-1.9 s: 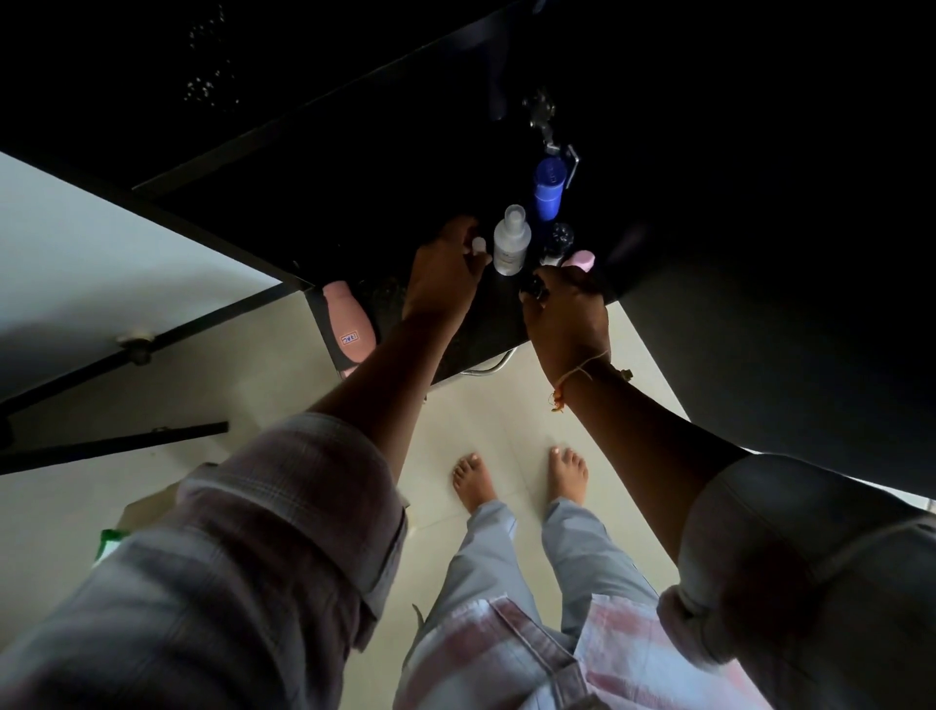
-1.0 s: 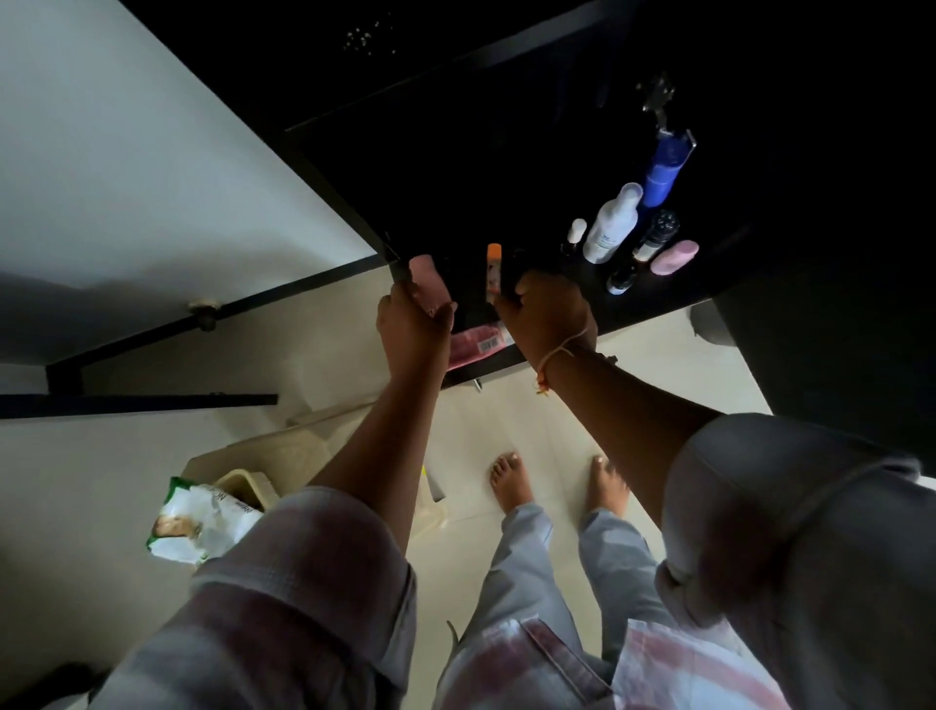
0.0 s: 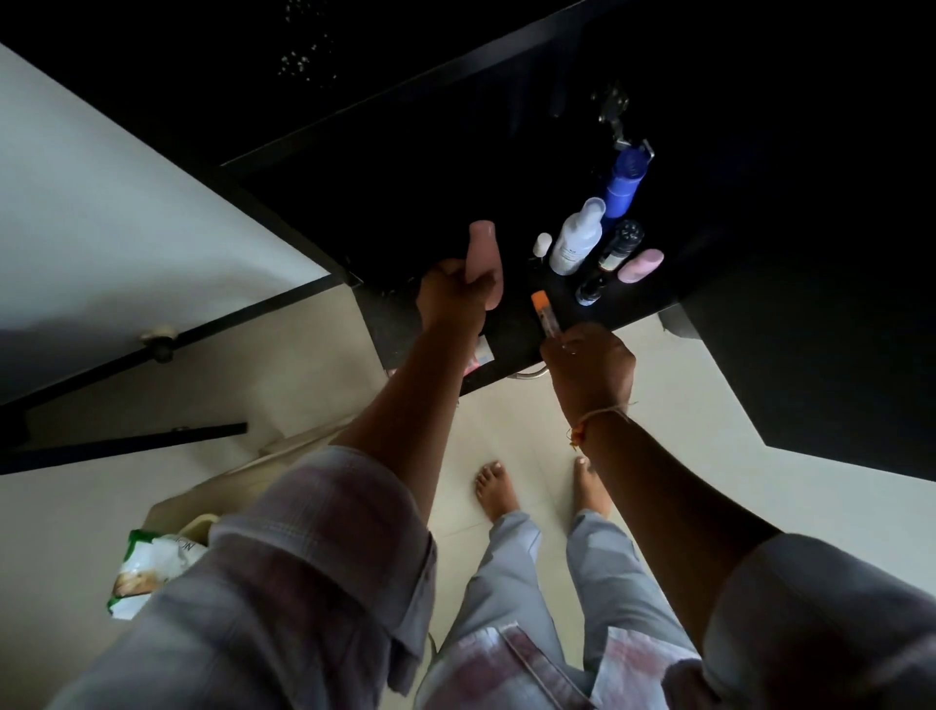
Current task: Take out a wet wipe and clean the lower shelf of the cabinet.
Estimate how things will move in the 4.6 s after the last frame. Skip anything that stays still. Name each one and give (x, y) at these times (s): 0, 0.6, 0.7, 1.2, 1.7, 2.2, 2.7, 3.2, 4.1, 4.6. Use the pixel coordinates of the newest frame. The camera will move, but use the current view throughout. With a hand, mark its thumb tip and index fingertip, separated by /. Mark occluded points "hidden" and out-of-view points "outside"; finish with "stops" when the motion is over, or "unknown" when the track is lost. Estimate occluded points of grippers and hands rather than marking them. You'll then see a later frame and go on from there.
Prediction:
peach-pink lotion bottle: (484, 263) (510, 237) (509, 238) stops
orange-capped lip balm stick: (547, 315) (554, 306) (555, 307) (568, 304) stops
pink tube with white cap: (480, 356) (480, 356) (480, 356) (480, 356) (456, 361) (533, 339) (548, 342) (551, 317) (549, 325) (549, 325)
left hand: (496, 276)/(474, 269) (514, 249)/(499, 252) (515, 252)/(498, 254) (443, 325)/(432, 312) (460, 381)/(436, 345) (562, 344)/(533, 356) (541, 321)/(538, 340) (534, 324)/(536, 324) (402, 491)/(377, 470) (208, 637)/(186, 636)
right hand: (555, 338)/(560, 351) (565, 328)/(569, 341) (565, 328)/(571, 338) (558, 341)/(582, 329) (553, 351)/(576, 343) (563, 343)/(552, 364) (574, 351)/(559, 346) (557, 366)/(545, 354) (438, 448)/(437, 399) (231, 632)/(217, 580)

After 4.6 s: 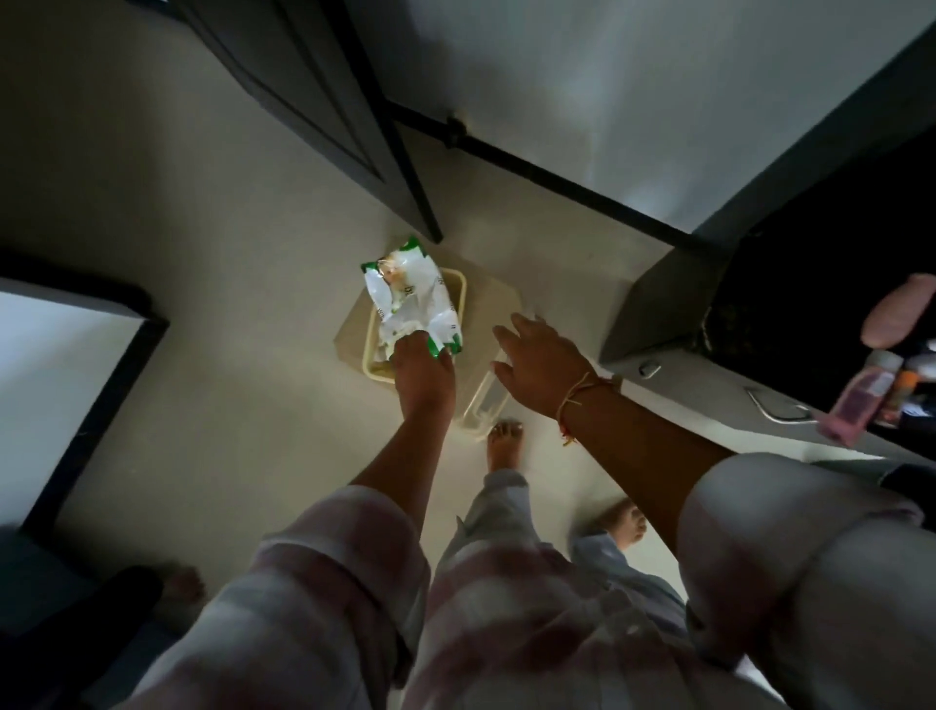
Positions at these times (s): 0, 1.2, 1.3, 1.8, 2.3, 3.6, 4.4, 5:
white wet wipe: hidden (689, 335) (733, 354) (825, 361) (761, 347) (809, 314) (768, 302) (738, 294)
left hand: (442, 349)/(423, 334) (685, 341)/(692, 343) (723, 353)/(732, 359) (701, 354)/(708, 322) (673, 353)/(697, 335) (716, 348)/(729, 327) (705, 353)/(725, 331) (682, 328)/(694, 297)
right hand: (490, 362)/(496, 324) (688, 360)/(697, 337) (726, 374)/(732, 355) (816, 412)/(815, 398) (748, 375)/(738, 352) (791, 353)/(802, 326) unknown

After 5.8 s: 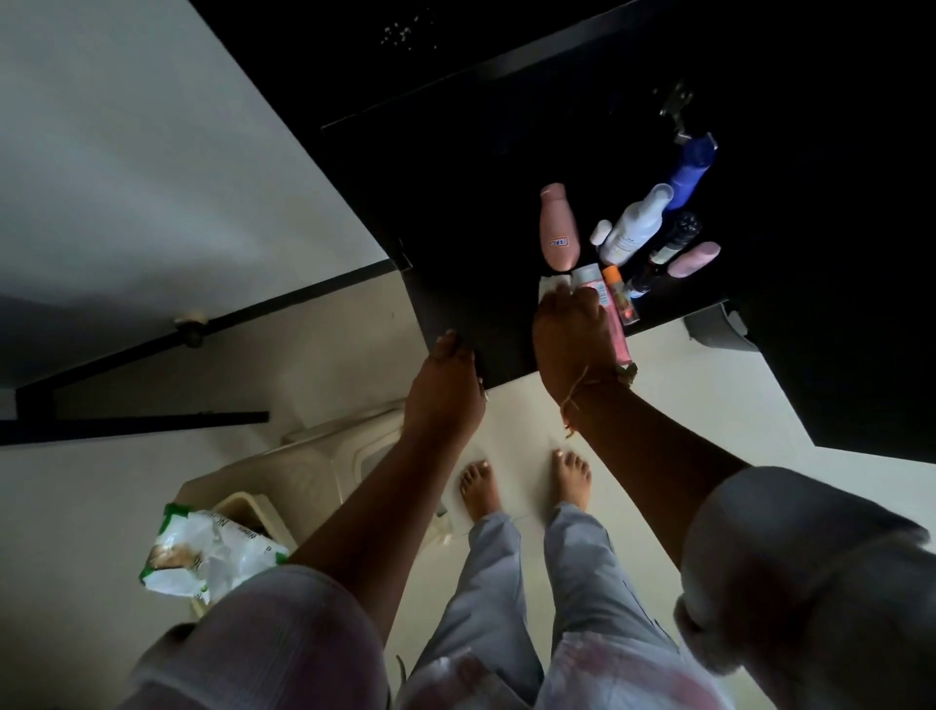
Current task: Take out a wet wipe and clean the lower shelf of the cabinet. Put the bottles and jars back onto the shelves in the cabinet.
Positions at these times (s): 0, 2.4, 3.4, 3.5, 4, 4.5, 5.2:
white wet wipe: (553, 285) (469, 352) (540, 328) (551, 312) (472, 396) (564, 439) (756, 490)
left hand: (478, 371)/(465, 331) (418, 383)/(413, 339) (453, 402)/(452, 350) (452, 402)/(451, 351) (422, 413)/(423, 374) (531, 505)/(533, 463) outside
right hand: (562, 334)/(563, 324) (471, 390)/(453, 361) (546, 355)/(541, 343) (556, 346)/(557, 330) (471, 427)/(467, 420) (595, 515)/(576, 503) outside

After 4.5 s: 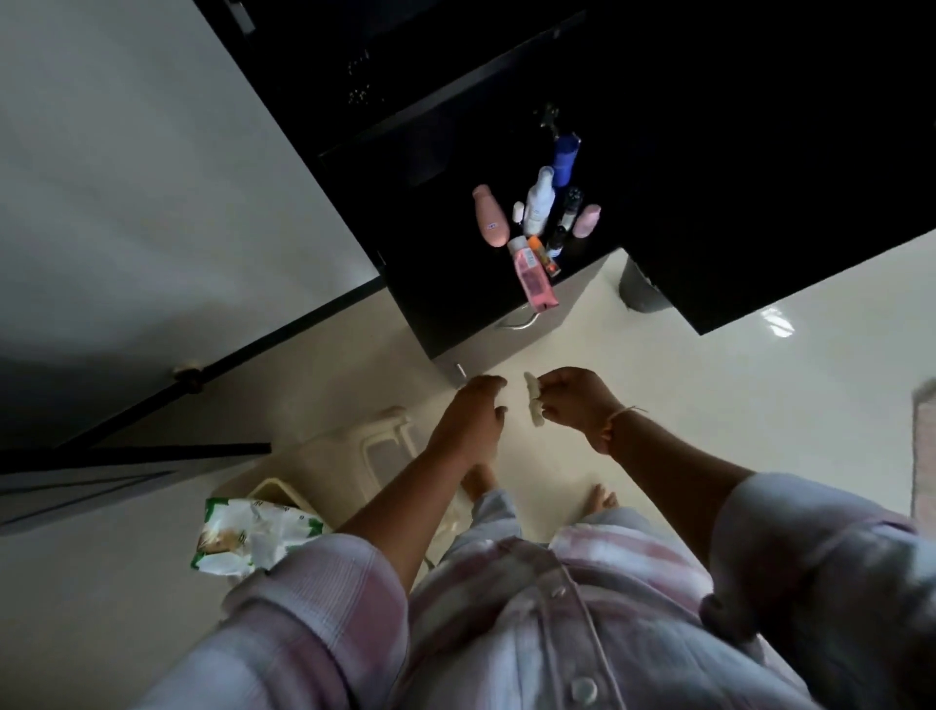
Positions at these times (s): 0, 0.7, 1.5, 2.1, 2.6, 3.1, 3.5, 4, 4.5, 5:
white wet wipe: (534, 398) (687, 400) (736, 251) (671, 281) (671, 281) hidden hidden hidden hidden hidden
left hand: (501, 404)/(499, 377) (812, 448)/(818, 433) (859, 291)/(841, 253) (825, 288)/(802, 257) (817, 401)/(783, 366) (612, 369)/(584, 357) (541, 238)/(528, 229) (554, 186)/(547, 144) (546, 172)/(550, 165) (547, 162)/(544, 145)
right hand: (548, 402)/(533, 397) (828, 449)/(812, 433) (876, 239)/(879, 232) (825, 233)/(817, 235) (819, 376)/(812, 374) (661, 352)/(648, 344) (578, 226)/(579, 229) (584, 159)/(575, 127) (564, 152)/(558, 137) (569, 147)/(565, 134)

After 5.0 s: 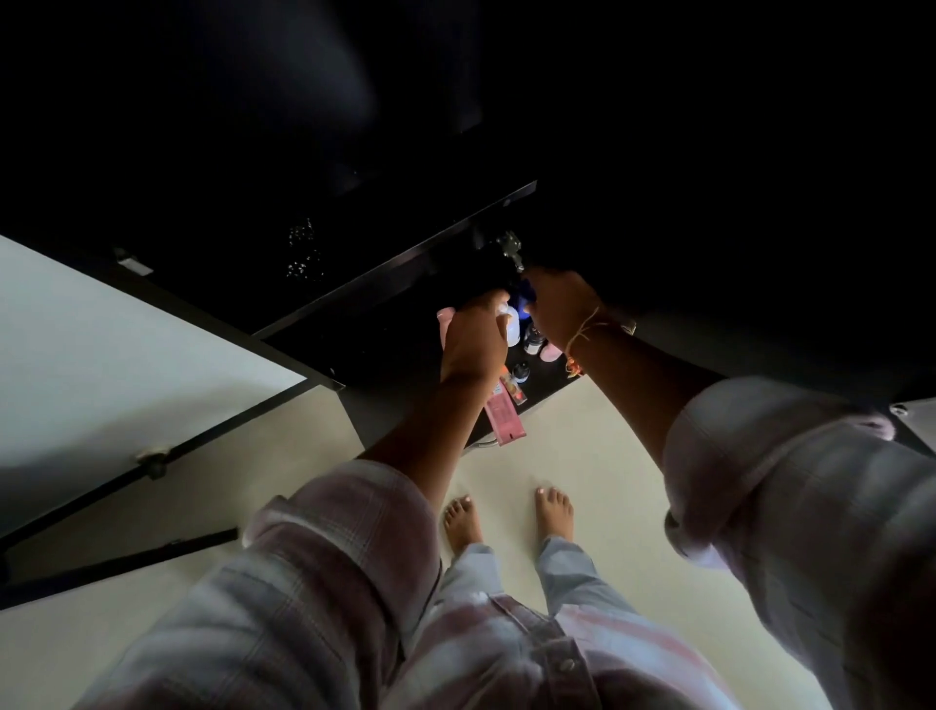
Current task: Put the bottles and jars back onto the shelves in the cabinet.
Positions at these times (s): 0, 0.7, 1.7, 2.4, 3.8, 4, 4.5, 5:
white pump bottle: (509, 324) (420, 271) (276, 205) (262, 191) (263, 204) stops
blue Nivea bottle: (525, 300) (511, 228) (438, 132) (441, 133) stops
dark nail polish with white cap: (483, 345) (483, 345) (483, 345) (483, 345) (483, 345) (483, 341) (482, 335) (487, 312)
left hand: (505, 314)/(503, 294) (375, 235)/(357, 195) (210, 133)/(204, 124) (290, 186)/(196, 128) (460, 348)/(441, 351) (459, 340)/(440, 344) (460, 332)/(449, 344) (446, 354)/(429, 343)
right hand: (529, 293)/(526, 277) (520, 214)/(539, 185) (407, 103)/(431, 58) (413, 125)/(441, 85) (489, 343)/(487, 321) (487, 342)/(483, 328) (487, 329)/(481, 326) (490, 313)/(484, 313)

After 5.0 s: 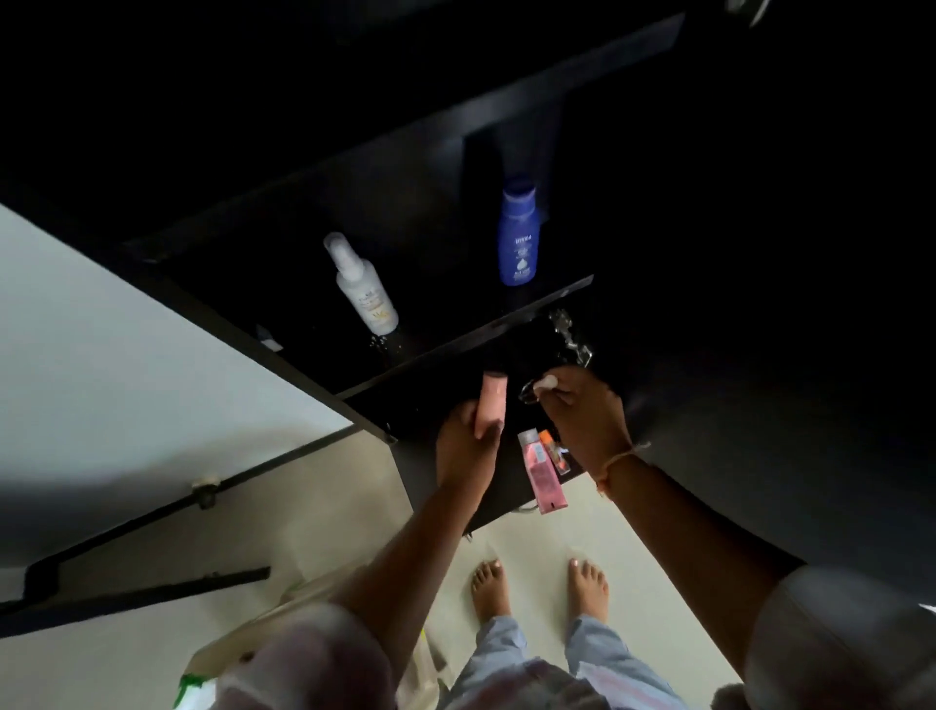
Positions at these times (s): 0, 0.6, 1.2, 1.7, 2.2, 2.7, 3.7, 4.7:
peach-pink lotion bottle: (491, 403) (385, 201) (292, 97) (288, 99) (269, 101) (257, 104) stops
pink tube with white cap: (541, 471) (541, 471) (541, 471) (541, 471) (541, 471) (541, 471) (540, 470) (501, 472)
dark nail polish with white cap: (540, 388) (601, 77) outside outside outside outside stops
left hand: (499, 423)/(483, 410) (380, 263)/(332, 194) (231, 154)/(231, 67) (261, 139)/(238, 90) (279, 116)/(198, 40) (513, 360)/(509, 359) (541, 467)/(510, 460) (505, 458)/(498, 470)
right hand: (543, 390)/(538, 390) (610, 74)/(625, 1) outside outside outside (555, 260)/(546, 264) (566, 467)/(567, 465) (545, 467)/(545, 490)

